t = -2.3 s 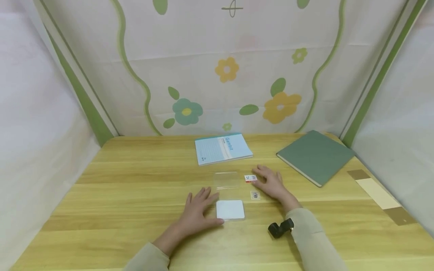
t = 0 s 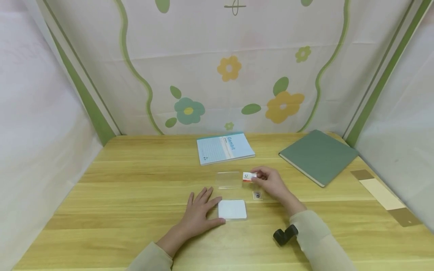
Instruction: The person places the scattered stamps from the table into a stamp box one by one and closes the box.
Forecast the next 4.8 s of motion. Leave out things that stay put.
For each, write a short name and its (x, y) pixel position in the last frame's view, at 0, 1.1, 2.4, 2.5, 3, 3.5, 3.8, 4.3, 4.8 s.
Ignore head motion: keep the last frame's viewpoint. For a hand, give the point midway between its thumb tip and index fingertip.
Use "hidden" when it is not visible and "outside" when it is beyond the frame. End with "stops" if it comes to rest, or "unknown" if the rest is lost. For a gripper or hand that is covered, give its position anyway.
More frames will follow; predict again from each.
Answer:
white and red rectangular stamp: (249, 178) (226, 208) stops
small square beige stamp: (257, 196) (257, 196) (257, 196) (257, 196) (257, 195) (258, 195) (257, 195) (258, 194) (243, 201)
right hand: (251, 178) (227, 207) (259, 190) (260, 191) (259, 195) (259, 197) (258, 196) (257, 196) (243, 200)

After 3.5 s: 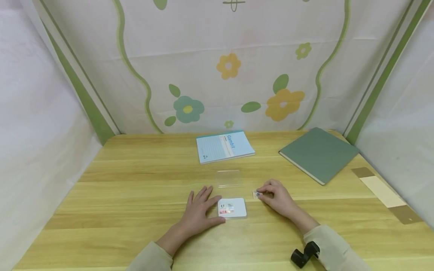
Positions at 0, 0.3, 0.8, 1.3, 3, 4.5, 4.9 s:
small square beige stamp: (258, 194) (257, 194) (258, 193) (243, 200) (240, 207) stops
right hand: (259, 195) (258, 195) (257, 195) (243, 199) (242, 198) (237, 179) (237, 179)

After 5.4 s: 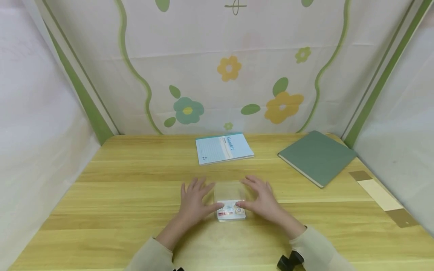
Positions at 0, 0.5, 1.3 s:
clear plastic box lid: (229, 191) (230, 207) hidden
left hand: (219, 195) (220, 210) unknown
right hand: (239, 194) (240, 209) unknown

